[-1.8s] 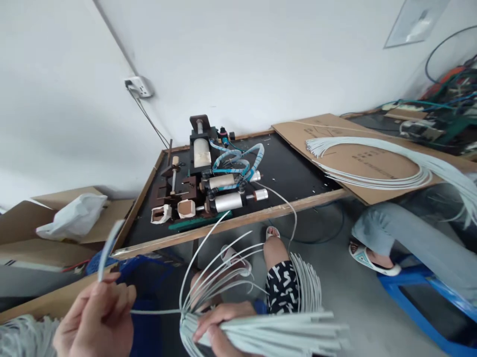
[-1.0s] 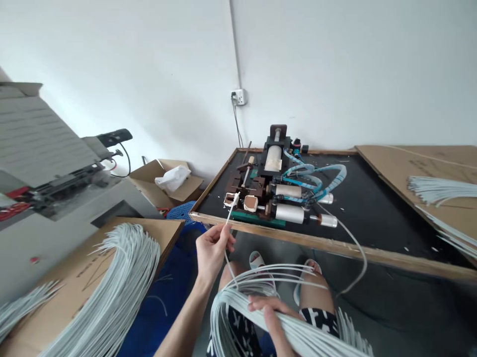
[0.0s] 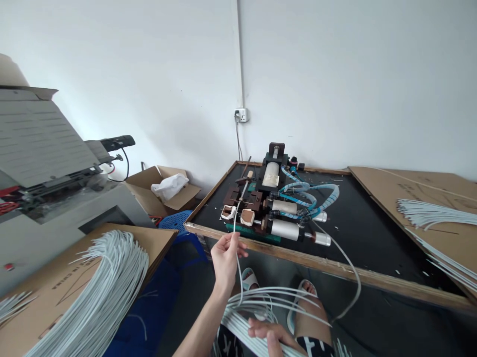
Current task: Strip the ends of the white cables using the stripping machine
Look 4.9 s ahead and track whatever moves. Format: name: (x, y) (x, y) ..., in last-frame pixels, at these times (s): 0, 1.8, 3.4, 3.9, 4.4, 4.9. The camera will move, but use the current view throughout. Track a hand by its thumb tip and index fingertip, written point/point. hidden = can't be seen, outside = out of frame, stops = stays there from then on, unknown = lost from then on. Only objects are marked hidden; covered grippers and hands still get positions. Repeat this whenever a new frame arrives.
bundle of white cables: (253, 332) outside hidden hidden hidden (265, 343)
single white cable: hidden hidden (232, 236) (231, 233) (268, 280) hidden
left hand: (239, 231)/(239, 239) (274, 291)/(283, 289) (237, 229)/(238, 235) (235, 230)/(237, 229) (254, 276)/(263, 270) (265, 278)/(270, 295)
right hand: (283, 290)/(278, 287) (251, 329)/(235, 338) unknown

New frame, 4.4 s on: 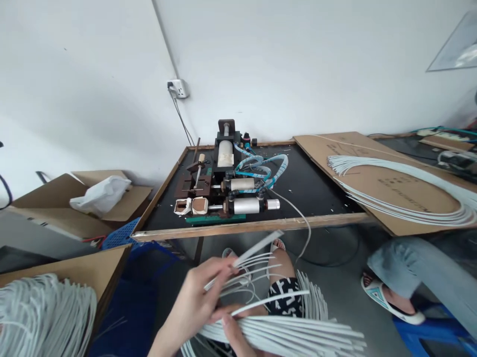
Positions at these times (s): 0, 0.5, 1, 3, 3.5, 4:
bundle of white cables: hidden (246, 315) (222, 320) hidden (288, 347) (262, 308)
single white cable: hidden (235, 257) (195, 234) hidden hidden hidden
left hand: (224, 264)/(232, 254) (233, 262)/(242, 274) (200, 224)/(205, 228) (220, 272)/(230, 263) (268, 325)/(286, 324) (252, 274)/(256, 290)

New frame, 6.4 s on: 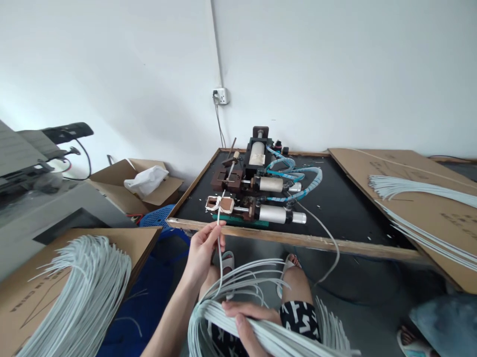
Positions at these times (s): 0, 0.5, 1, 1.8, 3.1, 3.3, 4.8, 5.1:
bundle of white cables: (238, 323) (260, 346) (279, 324) (237, 325) (257, 341) outside hidden (237, 317)
single white cable: hidden hidden (287, 306) (222, 238) (224, 248) (257, 294) hidden hidden
left hand: (223, 224)/(225, 224) (248, 279)/(260, 266) (264, 307)/(277, 310) (228, 231)/(231, 241) (229, 254)/(234, 259) (251, 286)/(254, 292) (218, 228)/(218, 236) (223, 226)/(224, 234)
right hand: (237, 317)/(228, 313) (230, 328)/(222, 324) (254, 314)/(226, 321) (258, 298)/(250, 293) (242, 331)/(232, 321) (241, 340)/(234, 331) unknown

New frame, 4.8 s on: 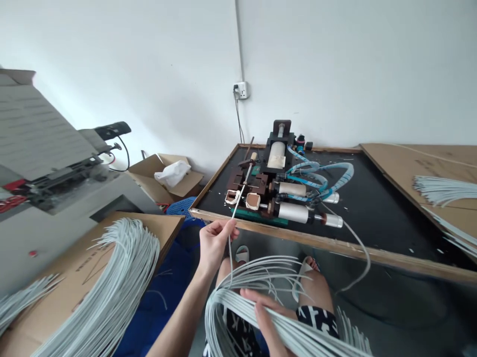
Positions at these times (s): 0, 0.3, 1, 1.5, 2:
bundle of white cables: hidden (253, 309) (266, 318) (277, 326) (294, 333)
single white cable: (230, 228) (236, 225) (233, 224) (267, 258) hidden
left hand: (236, 221)/(236, 229) (241, 219)/(242, 228) (238, 219)/(236, 215) (267, 262)/(276, 257) (289, 311)/(299, 322)

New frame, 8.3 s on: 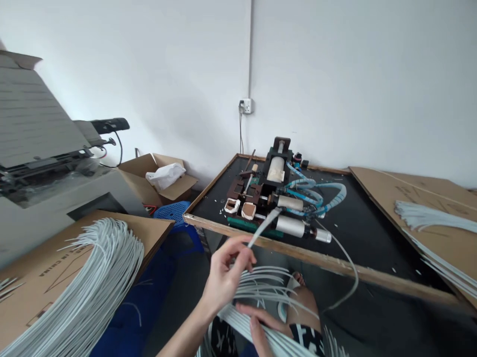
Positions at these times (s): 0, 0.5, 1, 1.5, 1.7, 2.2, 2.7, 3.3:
bundle of white cables: (246, 323) (290, 349) (274, 327) (244, 314) (241, 314) (240, 315) (242, 318) (260, 337)
single white cable: hidden hidden (279, 278) (236, 235) (236, 233) stops
left hand: (250, 247)/(256, 242) (289, 340)/(295, 351) (276, 281)/(276, 297) (240, 232)/(242, 240) (242, 229)/(242, 239) (241, 227)/(241, 238) (239, 226)/(240, 229) (241, 226)/(239, 224)
right hand: (274, 289)/(272, 297) (256, 322)/(236, 293) (250, 306)/(247, 290) (248, 301)/(236, 295) (250, 303)/(236, 297) (249, 303)/(234, 301) (247, 304)/(234, 300) (249, 318)/(244, 309)

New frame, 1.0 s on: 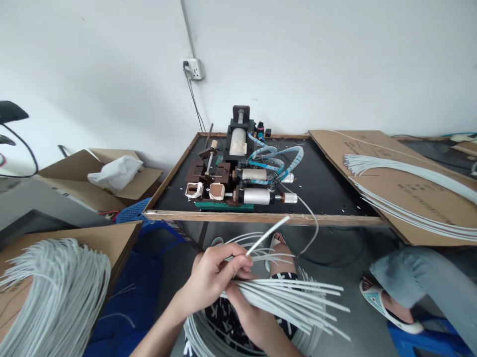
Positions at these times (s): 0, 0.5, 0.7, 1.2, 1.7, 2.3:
bundle of white cables: (253, 293) (223, 292) (221, 294) (220, 295) (221, 297) (238, 308)
single white cable: (250, 252) (205, 223) (204, 221) stops
left hand: (246, 256)/(250, 269) (207, 219)/(212, 227) (209, 216)/(213, 225) (208, 214)/(212, 224) (205, 214)/(209, 216) (208, 213)/(207, 212)
right hand: (228, 284)/(225, 270) (226, 280)/(214, 278) (227, 281)/(215, 280) (228, 281)/(214, 284) (225, 284)/(213, 284) (226, 296)/(221, 290)

